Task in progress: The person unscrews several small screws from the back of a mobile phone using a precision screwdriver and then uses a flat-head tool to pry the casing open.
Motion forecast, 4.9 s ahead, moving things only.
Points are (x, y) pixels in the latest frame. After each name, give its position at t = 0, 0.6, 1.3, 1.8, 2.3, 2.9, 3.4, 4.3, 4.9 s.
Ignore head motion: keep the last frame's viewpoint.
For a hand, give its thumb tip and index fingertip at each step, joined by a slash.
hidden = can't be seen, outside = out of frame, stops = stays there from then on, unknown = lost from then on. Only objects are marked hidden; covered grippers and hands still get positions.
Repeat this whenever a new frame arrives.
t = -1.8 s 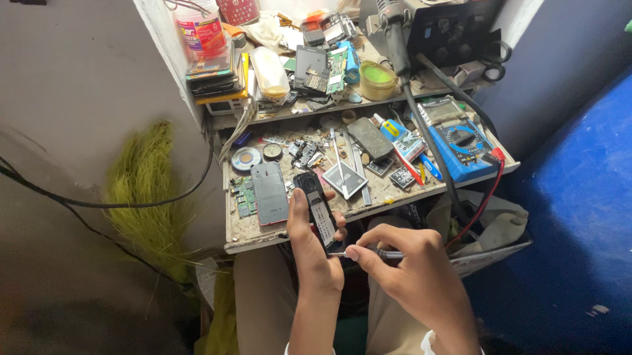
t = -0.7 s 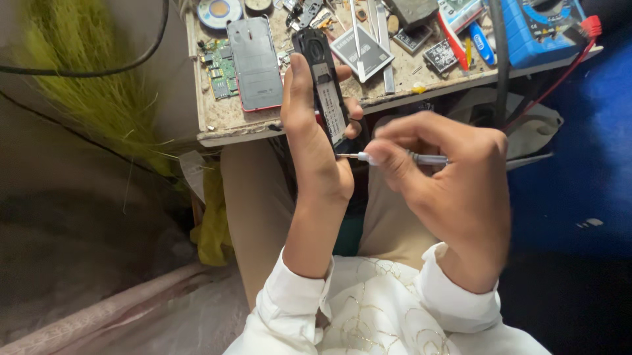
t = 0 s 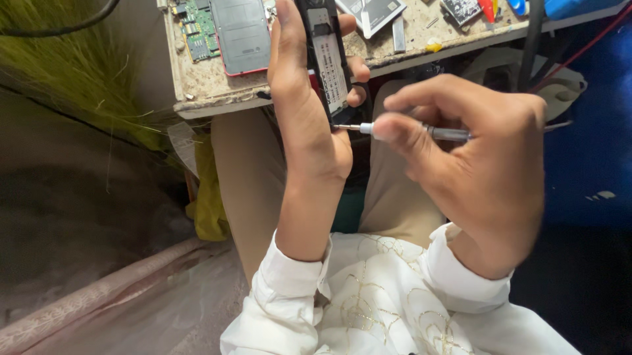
black mobile phone: (327, 57) (327, 54) (323, 47) (321, 45) (323, 48) (327, 50) (246, 47) (60, 96) (80, 85)
silver precision screwdriver: (410, 131) (424, 125) (406, 129) (405, 130) (405, 130) (428, 129) (400, 54) outside outside
left hand: (273, 4)/(317, 11) (274, 4)/(319, 11) (272, 9)/(314, 3) (272, 14)/(316, 13) (278, 13)/(319, 12) (284, 9)/(324, 13) (201, 2)/(226, 3) outside/(13, 50) (17, 61)/(36, 35)
right hand: (379, 126)/(394, 103) (388, 130)/(402, 109) (372, 123)/(386, 111) (368, 139)/(377, 94) (364, 151)/(385, 69) (396, 125)/(404, 107) (406, 57)/(416, 25) outside outside

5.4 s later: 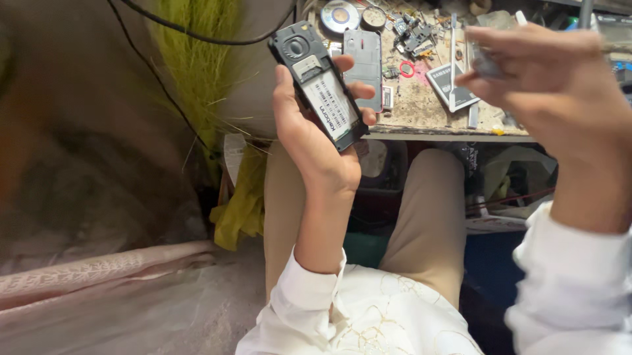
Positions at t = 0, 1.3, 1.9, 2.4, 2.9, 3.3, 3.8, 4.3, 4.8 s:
black mobile phone: (319, 87) (442, 102) (470, 115) (472, 119) (468, 116) (464, 115) (466, 117) (471, 116) (474, 119)
silver precision screwdriver: (484, 67) (534, 215) (520, 204) (518, 207) (531, 198) (521, 195) (518, 200) (538, 200) (532, 201)
left hand: (276, 72)/(321, 50) (399, 79)/(463, 86) (466, 93)/(481, 78) (464, 97)/(482, 87) (462, 96)/(481, 90) (454, 93)/(478, 90) (454, 96)/(479, 95) (463, 97)/(487, 98) (463, 98)/(489, 100)
right hand: (476, 90)/(471, 36) (534, 193)/(533, 190) (500, 176)/(504, 184) (506, 185)/(508, 184) (495, 199)/(512, 180) (486, 198)/(504, 181) (493, 187)/(506, 178) (503, 202)/(525, 165) (495, 189)/(538, 163)

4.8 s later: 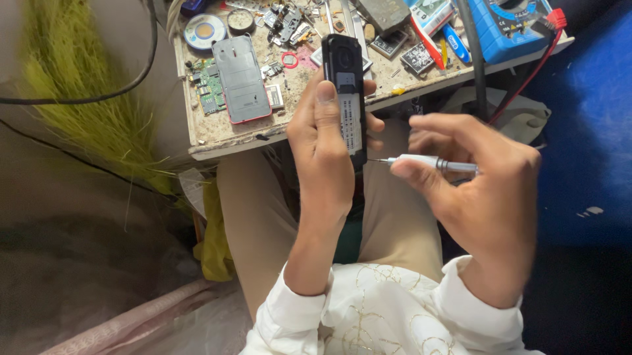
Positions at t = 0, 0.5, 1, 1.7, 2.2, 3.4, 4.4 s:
black mobile phone: (347, 101) (346, 103) (345, 101) (318, 89) (155, 112) (140, 121) (310, 111)
silver precision screwdriver: (429, 164) (428, 165) (427, 161) (442, 147) (348, 93) (280, 40) (398, 147)
left hand: (322, 87)/(357, 75) (323, 90)/(354, 74) (320, 89)/(353, 70) (291, 80)/(320, 53) (99, 123)/(133, 72) (86, 131)/(121, 84) (224, 106)/(311, 73)
right hand: (392, 163)/(420, 124) (394, 165)/(412, 130) (390, 166)/(426, 100) (425, 144)/(432, 133) (331, 71)/(317, 69) (254, 59)/(251, 40) (373, 146)/(396, 123)

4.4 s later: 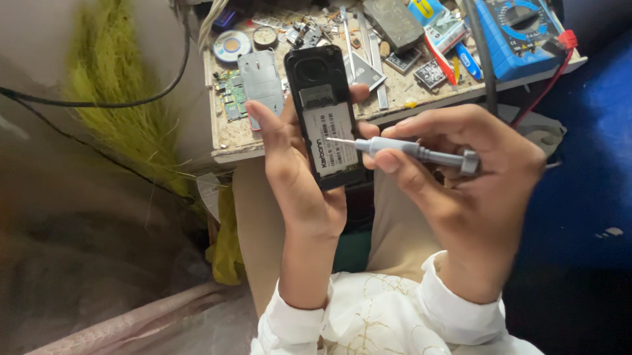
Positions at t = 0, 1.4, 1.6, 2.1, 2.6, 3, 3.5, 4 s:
black mobile phone: (325, 116) (341, 119) (347, 117) (357, 117) (358, 117) (356, 117) stops
silver precision screwdriver: (407, 151) (405, 163) (410, 168) (396, 149) (418, 148) (416, 143) (403, 143) (397, 147)
left hand: (247, 110)/(327, 81) (256, 116)/(344, 86) (273, 114)/(348, 83) (324, 101)/(362, 92) (328, 103)/(363, 93) (328, 103)/(356, 85) (322, 100)/(353, 89) (324, 101)/(358, 93)
right hand: (383, 149)/(406, 128) (373, 144)/(390, 134) (394, 148)/(406, 140) (381, 158)/(389, 143) (385, 154)/(394, 135) (386, 145)/(398, 132) (378, 151)/(392, 119) (392, 132)/(395, 136)

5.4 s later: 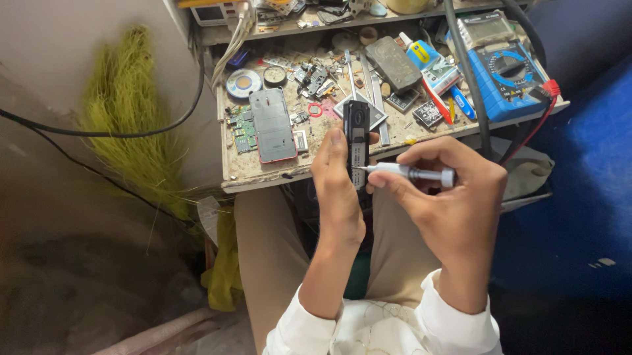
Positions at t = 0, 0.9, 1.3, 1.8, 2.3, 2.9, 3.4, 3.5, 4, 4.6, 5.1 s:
black mobile phone: (357, 148) (355, 150) (358, 151) (356, 151) (358, 149) (361, 150) (285, 144) (292, 147) (212, 132) (262, 141) (304, 149)
silver precision screwdriver: (407, 173) (401, 172) (401, 173) (402, 169) (405, 169) (426, 164) (393, 141) (385, 140) (395, 135) (403, 131) (421, 167)
left hand: (335, 133)/(363, 130) (332, 131)/(366, 134) (334, 132)/(365, 135) (332, 133)/(363, 133) (334, 131)/(365, 133) (332, 129)/(364, 120) (309, 129)/(310, 114) (318, 131)/(320, 125) (260, 131)/(254, 128) (254, 112)/(224, 62) (259, 130)/(305, 111)
right hand: (375, 174)/(403, 161) (380, 177)/(390, 155) (375, 178)/(397, 138) (382, 171)/(402, 135) (377, 183)/(405, 124) (412, 166)/(426, 133) (392, 136)/(401, 122) (382, 133)/(391, 121) (389, 128)/(398, 117) (395, 125)/(406, 112) (413, 163)/(438, 135)

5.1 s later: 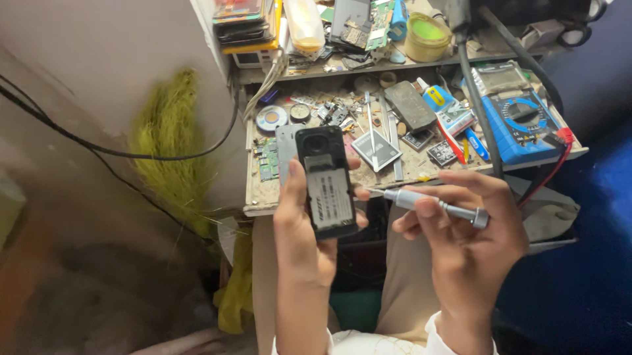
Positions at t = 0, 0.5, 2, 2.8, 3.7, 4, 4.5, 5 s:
black mobile phone: (327, 181) (350, 195) (371, 198) (393, 199) (355, 195) (349, 200) (352, 204) (392, 220)
silver precision screwdriver: (431, 205) (432, 219) (433, 219) (439, 231) (531, 213) (538, 203) (509, 192) (472, 221)
left hand: (290, 164)/(330, 150) (320, 176)/(352, 156) (353, 176)/(379, 175) (378, 182)/(390, 155) (317, 180)/(361, 166) (304, 184)/(358, 169) (296, 184)/(348, 157) (364, 191)/(393, 160)
right hand: (423, 200)/(447, 177) (422, 207)/(446, 181) (410, 223)/(425, 211) (446, 236)/(443, 220) (549, 248)/(540, 218) (579, 231)/(538, 208) (534, 204)/(519, 199) (456, 215)/(467, 206)

